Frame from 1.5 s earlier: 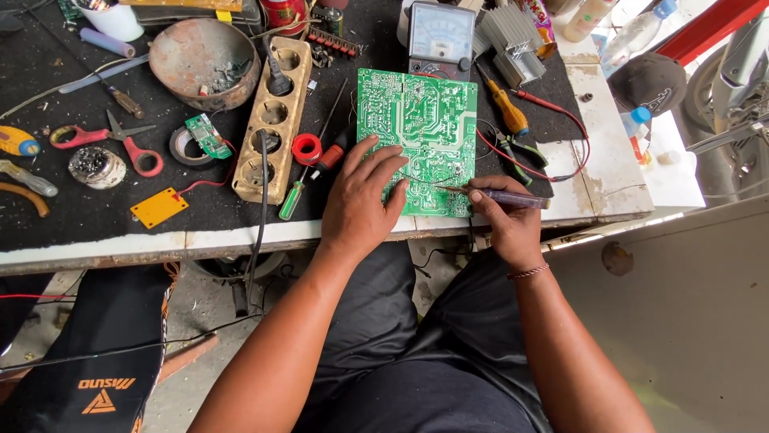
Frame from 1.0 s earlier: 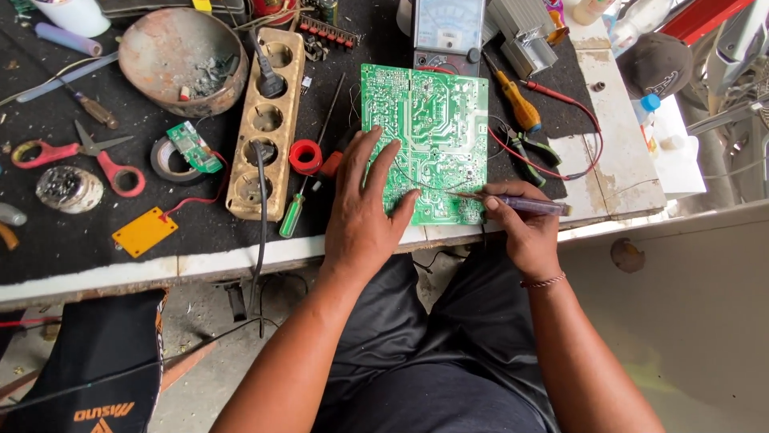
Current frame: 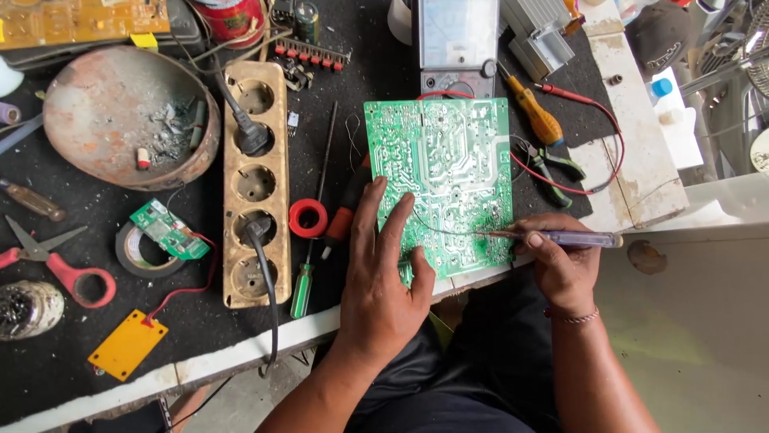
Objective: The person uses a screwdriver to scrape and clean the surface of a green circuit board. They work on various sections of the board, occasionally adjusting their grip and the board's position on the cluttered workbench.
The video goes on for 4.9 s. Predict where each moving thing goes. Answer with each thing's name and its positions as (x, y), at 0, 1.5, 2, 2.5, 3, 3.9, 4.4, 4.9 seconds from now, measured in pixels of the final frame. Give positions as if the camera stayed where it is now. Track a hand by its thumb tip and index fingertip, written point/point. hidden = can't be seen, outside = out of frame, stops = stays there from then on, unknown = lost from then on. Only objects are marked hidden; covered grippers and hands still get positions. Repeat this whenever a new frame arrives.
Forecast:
purple-handled screwdriver: (555, 238) (555, 231) (536, 224) (535, 218) (538, 203) (552, 235) (549, 231) (548, 230)
large green circuit board: (441, 188) (463, 179) (462, 183) (452, 179) (446, 175) (463, 208) stops
left hand: (416, 246)/(410, 198) (437, 233)/(420, 200) (435, 236)/(422, 202) (424, 240)/(411, 202) (427, 236)/(401, 190) (403, 262)/(401, 216) (404, 260)/(405, 217) (405, 260)/(409, 220)
right hand: (530, 236)/(524, 224) (521, 236)/(528, 225) (490, 239)/(513, 203) (494, 237)/(515, 201) (502, 221)/(522, 187) (513, 242)/(530, 207) stops

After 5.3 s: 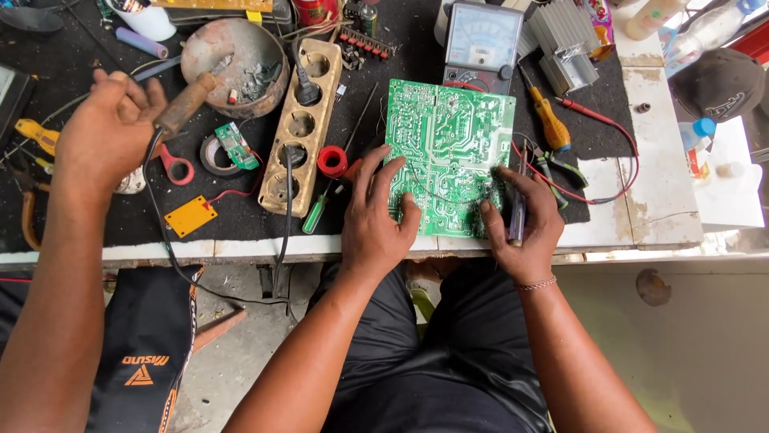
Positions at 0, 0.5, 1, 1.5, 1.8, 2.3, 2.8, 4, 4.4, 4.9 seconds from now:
purple-handled screwdriver: (519, 200) (520, 196) (518, 193) (516, 184) (517, 185) (518, 185) (517, 183) (500, 173) (491, 188) (491, 191)
left hand: (404, 196)/(404, 161) (411, 194)/(413, 163) (414, 195)/(411, 162) (415, 192)/(430, 163) (413, 194)/(433, 165) (415, 192)/(427, 182) (412, 195)/(441, 166) (412, 194)/(439, 159) (413, 194)/(437, 160) (415, 189)/(414, 153)
right hand: (485, 201)/(503, 175) (487, 195)/(503, 170) (477, 198)/(501, 167) (476, 194)/(497, 162) (476, 192)/(498, 161) (487, 184)/(500, 160) (477, 192)/(500, 160) (470, 162)/(476, 158) (464, 179)/(468, 174) (465, 183)/(468, 178)

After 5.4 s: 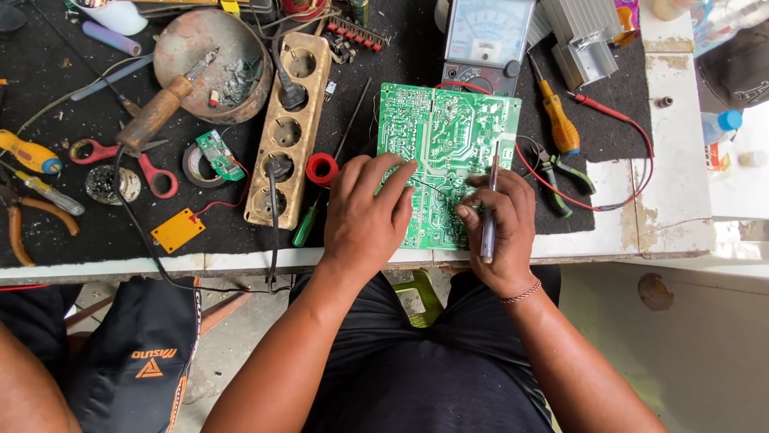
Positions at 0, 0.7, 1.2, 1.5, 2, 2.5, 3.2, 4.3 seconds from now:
purple-handled screwdriver: (490, 209) (494, 213) (495, 212) (495, 209) (534, 113) (470, 85) stops
left hand: (411, 187)/(414, 164) (437, 210)/(438, 194) (431, 219)/(433, 197) (424, 220)/(429, 197) (430, 225)/(426, 199) (446, 230)/(422, 199) (448, 227)/(422, 201) (451, 226)/(424, 195)
right hand: (459, 202)/(469, 199) (450, 212)/(472, 206) (453, 210)/(474, 193) (457, 206)/(473, 189) (506, 106)/(497, 88) (434, 90)/(439, 88) (435, 93)/(440, 90) (431, 96)/(427, 93)

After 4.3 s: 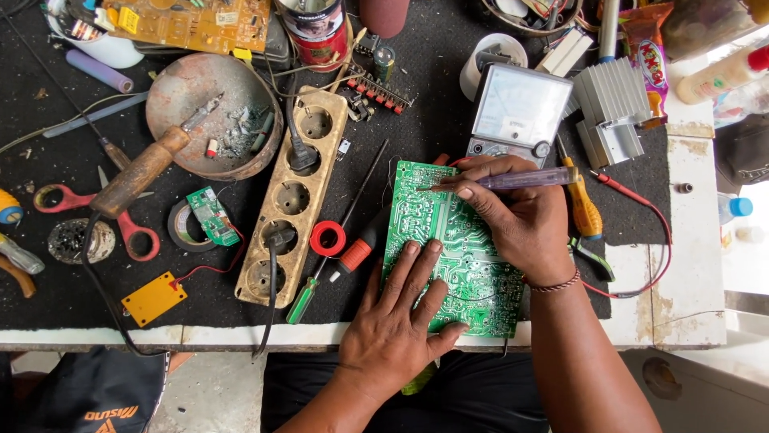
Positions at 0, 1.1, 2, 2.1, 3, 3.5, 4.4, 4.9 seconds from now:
right hand: (462, 186)/(456, 179) (466, 185)/(471, 179) stops

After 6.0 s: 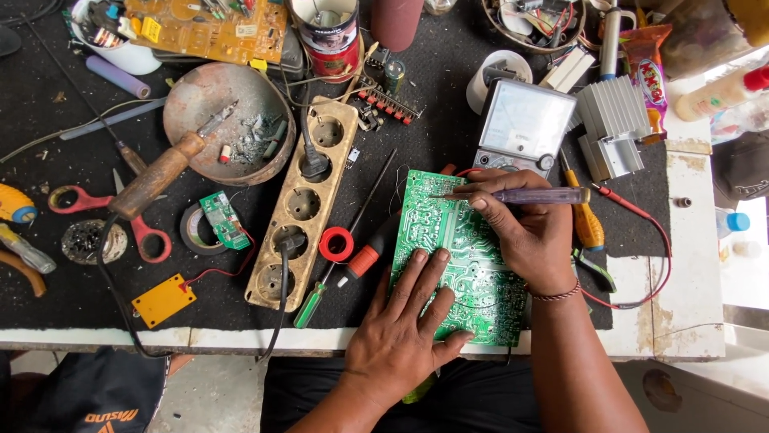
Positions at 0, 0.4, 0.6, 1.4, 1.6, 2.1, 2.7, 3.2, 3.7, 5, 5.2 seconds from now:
purple-handled screwdriver: (512, 196) (509, 198) (506, 199) (500, 216) (491, 215) (489, 212) (488, 212) (490, 211) (491, 212) (453, 278) (453, 276)
left hand: (473, 328)/(447, 296) (474, 328)/(447, 295) (473, 327)/(446, 295) (472, 328)/(446, 293) (472, 329)/(447, 293) (472, 327)/(447, 294) (472, 328)/(447, 294) (472, 328)/(447, 294) (472, 328)/(447, 294) (472, 331)/(450, 275) (469, 331)/(448, 275)
right hand: (477, 197)/(480, 191) (474, 202)/(479, 192) (472, 205)/(479, 193) (458, 219)/(466, 204) (450, 218)/(455, 203) (451, 219)/(454, 203) (450, 217)/(455, 201) (452, 213)/(454, 202) (452, 215)/(456, 206) (442, 277)/(424, 254) (440, 275)/(424, 252)

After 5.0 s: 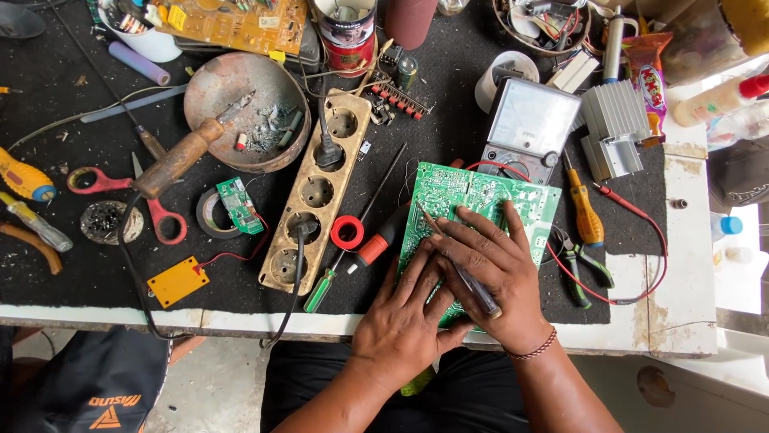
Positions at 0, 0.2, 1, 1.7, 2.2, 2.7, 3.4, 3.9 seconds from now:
purple-handled screwdriver: (460, 265) (460, 263) (461, 262) (460, 258) (464, 262) (467, 266) (474, 267) (482, 274)
right hand: (449, 264)/(432, 241) (448, 262)/(432, 240) (448, 259)/(430, 243) (446, 257)/(431, 241) (446, 258)/(430, 245) (448, 261)/(433, 249) (448, 260)/(441, 251) (459, 259)/(452, 250)

